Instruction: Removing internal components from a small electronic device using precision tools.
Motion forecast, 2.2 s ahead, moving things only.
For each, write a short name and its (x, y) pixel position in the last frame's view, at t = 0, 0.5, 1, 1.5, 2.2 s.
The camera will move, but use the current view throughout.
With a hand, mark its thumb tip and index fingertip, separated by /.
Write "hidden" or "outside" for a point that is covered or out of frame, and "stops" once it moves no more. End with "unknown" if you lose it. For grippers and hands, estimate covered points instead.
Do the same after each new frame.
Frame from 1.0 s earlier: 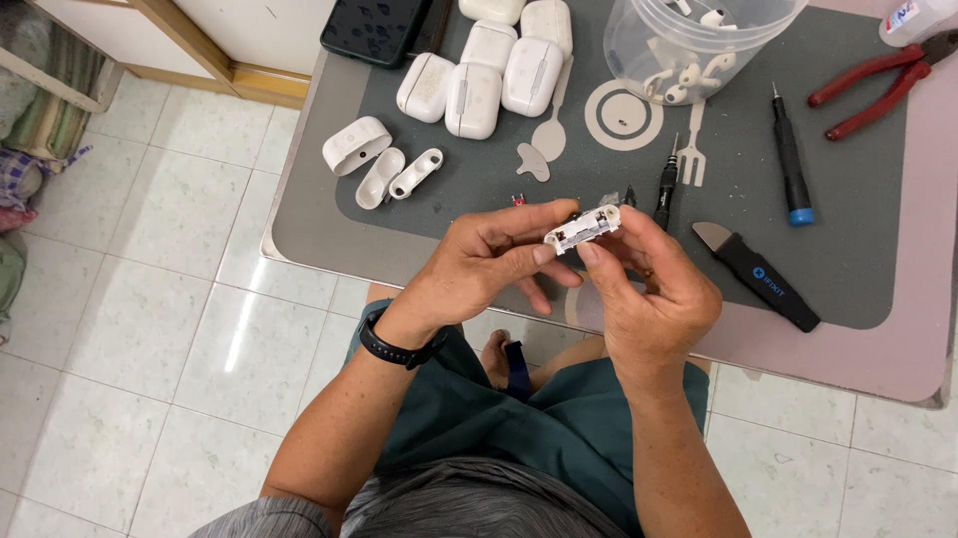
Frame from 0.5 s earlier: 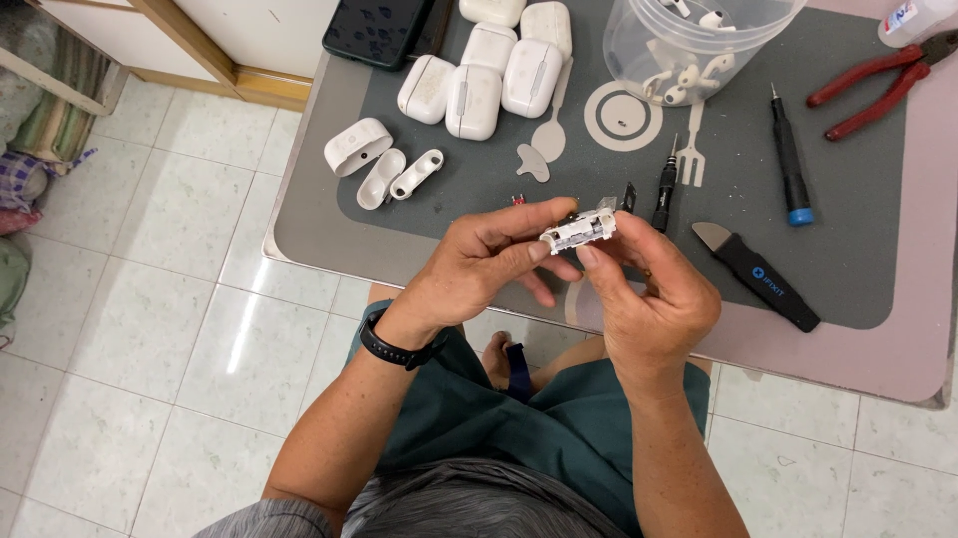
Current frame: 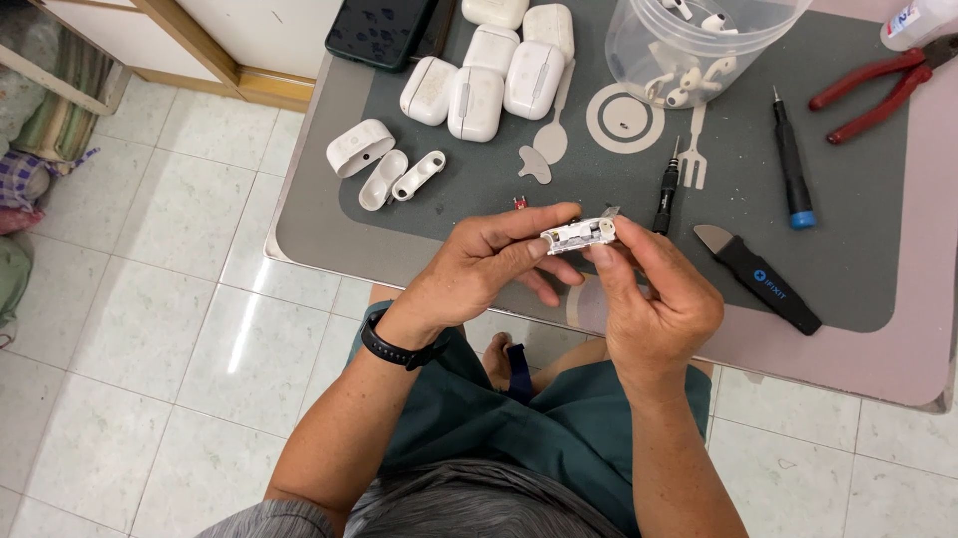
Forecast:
white earbud case inner assembly: (579, 235) (586, 234) (586, 234) (620, 232) (621, 218)
left hand: (545, 247)/(574, 208) (552, 258)/(577, 208) (557, 260)/(577, 209) (635, 269)/(618, 216) (599, 240)/(604, 185)
right hand: (600, 244)/(622, 221) (616, 237)/(626, 216) (616, 237)/(632, 211) (661, 226)/(629, 205) (626, 238)/(624, 208)

